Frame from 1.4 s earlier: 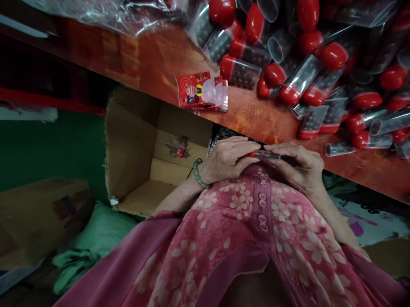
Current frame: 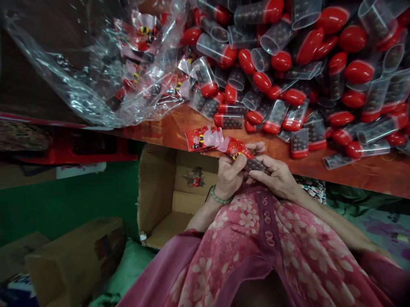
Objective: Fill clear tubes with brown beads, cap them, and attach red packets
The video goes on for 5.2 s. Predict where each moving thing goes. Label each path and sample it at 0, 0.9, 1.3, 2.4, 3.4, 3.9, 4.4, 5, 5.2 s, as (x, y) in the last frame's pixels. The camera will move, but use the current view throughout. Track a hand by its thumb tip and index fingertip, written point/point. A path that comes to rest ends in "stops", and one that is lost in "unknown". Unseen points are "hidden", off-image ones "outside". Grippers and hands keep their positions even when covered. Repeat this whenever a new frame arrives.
clear bead tube with red cap: (252, 163) (257, 161) (261, 164) hidden hidden hidden hidden hidden hidden
red printed packet sleeve: (233, 149) (252, 147) (255, 153) hidden (178, 190) stops
left hand: (248, 153)/(259, 150) (256, 157)/(265, 155) (256, 158)/(271, 162) (225, 185)/(229, 184) unknown
right hand: (249, 172)/(247, 168) (248, 170)/(249, 164) (245, 180)/(260, 168) outside unknown

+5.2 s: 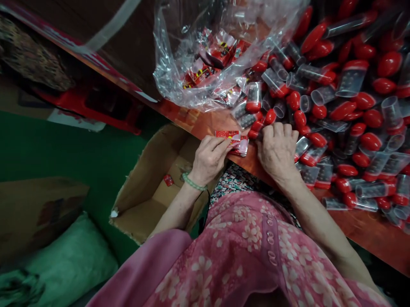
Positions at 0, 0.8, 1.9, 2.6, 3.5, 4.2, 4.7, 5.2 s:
clear bead tube with red cap: hidden (270, 144) (274, 155) (283, 162) (300, 179) (295, 184) (286, 189) (283, 189)
red printed packet sleeve: (233, 144) (238, 154) (252, 167) (261, 175) (273, 179) (271, 182) (269, 186) (269, 187)
left hand: (231, 148)/(233, 142) (237, 148)/(233, 159) (260, 168)/(248, 178) (266, 170)/(258, 179) (278, 183)/(271, 182) (278, 189)/(269, 185) (278, 194)/(272, 184) (279, 192)/(276, 190)
right hand: (261, 137)/(262, 137) (248, 154)/(252, 142) (256, 164)/(262, 157) (266, 170)/(268, 163) (287, 186)/(283, 180) (286, 194)/(274, 183) (278, 196)/(277, 193) (279, 195)/(284, 192)

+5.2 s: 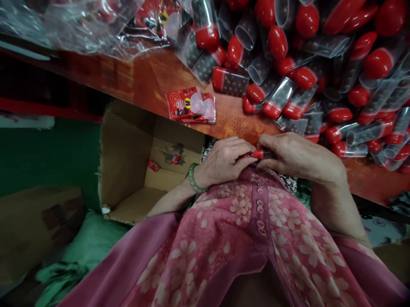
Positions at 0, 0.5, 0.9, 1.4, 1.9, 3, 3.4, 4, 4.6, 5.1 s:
clear bead tube with red cap: (265, 154) (264, 158) (265, 153) (266, 151) (271, 151) (280, 126) (293, 119) (273, 142) (264, 144) (258, 143)
red printed packet sleeve: (247, 155) (245, 157) (241, 151) (245, 150) (248, 149) (249, 139) (252, 133) (249, 141) (242, 144) (234, 143)
left hand: (259, 159)/(256, 157) (259, 159)/(255, 156) (259, 163)/(251, 150) (252, 155)/(249, 157) (250, 154)/(250, 157) (251, 143)/(244, 155) (252, 145)/(245, 143) (249, 146)/(244, 146) (246, 150)/(241, 150) (248, 152)/(245, 147)
right hand: (261, 162)/(265, 157) (258, 169)/(261, 163) (252, 165)/(260, 162) (254, 162)/(257, 157) (259, 164)/(260, 147) (258, 135)/(261, 109) (289, 129)/(274, 119) (265, 147)/(256, 146) (257, 152)/(248, 145) (250, 148)/(248, 144)

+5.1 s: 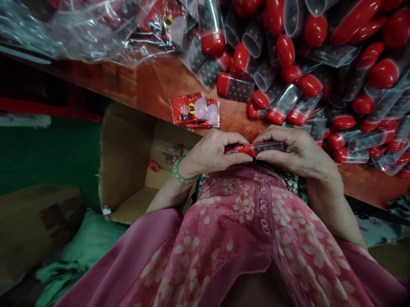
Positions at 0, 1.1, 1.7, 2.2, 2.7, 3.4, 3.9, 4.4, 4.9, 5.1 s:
clear bead tube with red cap: (263, 149) (251, 154) (236, 162) (232, 167) hidden hidden hidden hidden hidden hidden
red printed packet sleeve: (240, 150) (238, 161) (231, 165) (230, 169) (185, 157) (164, 153) stops
clear bead tube with red cap: (235, 88) (235, 88) (235, 88) (235, 88) (235, 88) (235, 88) (227, 84) (251, 79) (245, 113) (237, 123)
red printed packet sleeve: (190, 109) (190, 109) (190, 109) (190, 109) (190, 109) (190, 109) (199, 108) (200, 112) (203, 118) (210, 127)
left hand: (253, 159)/(249, 152) (258, 156)/(252, 160) (240, 156)/(239, 159) (240, 157)/(242, 163) (192, 162)/(189, 162) (195, 122)/(201, 110) (202, 119)/(199, 108) (194, 111)/(198, 113) (209, 127)/(204, 122) (214, 133)/(210, 128)
right hand: (255, 156)/(253, 150) (245, 167)/(250, 146) (235, 160)/(233, 156) (230, 167)/(230, 163) (216, 153)/(210, 146) (202, 123)/(201, 119) (238, 89)/(237, 87) (246, 95)/(254, 78) (247, 124)/(249, 109) (244, 130)/(239, 120)

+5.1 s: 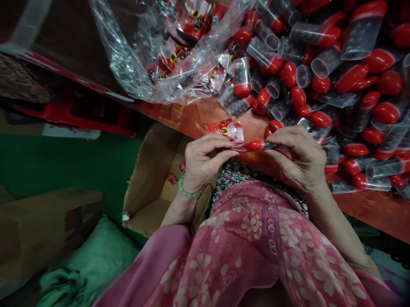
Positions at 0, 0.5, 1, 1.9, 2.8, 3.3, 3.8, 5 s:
clear bead tube with red cap: (261, 146) (264, 153) (260, 162) (266, 162) (266, 168) (264, 173) (264, 177) (270, 166)
red printed packet sleeve: (238, 148) (247, 155) (246, 164) (249, 174) (252, 180) (252, 187) (251, 190) (248, 163)
left hand: (240, 152)/(237, 148) (246, 157)/(243, 155) (252, 168)/(253, 163) (260, 170)/(257, 176) (268, 177)/(261, 183) (267, 183)/(258, 187) (265, 183)/(259, 186) (245, 185)/(247, 158)
right hand: (265, 151)/(262, 144) (276, 159)/(260, 153) (265, 166)/(253, 158) (263, 163)/(262, 158) (267, 166)/(256, 160) (263, 174)/(264, 166) (264, 178)/(262, 170) (271, 169)/(273, 161)

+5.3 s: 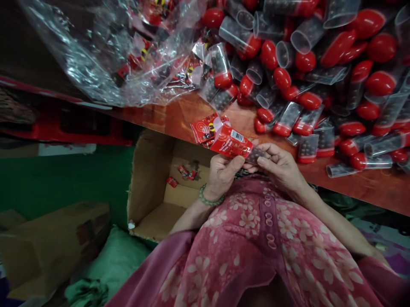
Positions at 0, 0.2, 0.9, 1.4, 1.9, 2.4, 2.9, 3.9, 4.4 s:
clear bead tube with red cap: (255, 155) (256, 155) (257, 156) (246, 166) hidden hidden hidden hidden hidden
red printed packet sleeve: (232, 142) (239, 140) (244, 144) (230, 162) (165, 176) stops
clear bead tube with red cap: (270, 113) (270, 113) (270, 113) (270, 113) (270, 113) (270, 113) (268, 114) (266, 119) (246, 143)
red printed packet sleeve: (206, 129) (206, 129) (206, 129) (206, 129) (206, 129) (206, 129) (214, 127) (216, 135) (223, 145)
left hand: (246, 157)/(249, 161) (248, 154)/(247, 166) (255, 154)/(267, 152) (240, 172)/(252, 170) (177, 175)/(164, 171) (213, 138)/(219, 126) (219, 134)/(219, 131) (223, 139)/(221, 136) (231, 149)/(230, 147)
right hand: (256, 160)/(254, 152) (251, 164)/(251, 160) (247, 168)/(259, 158) (236, 189)/(247, 170) (224, 140)/(215, 132) (218, 137)/(218, 136) (258, 125)/(263, 115) (267, 130)/(251, 113) (254, 152)/(237, 137)

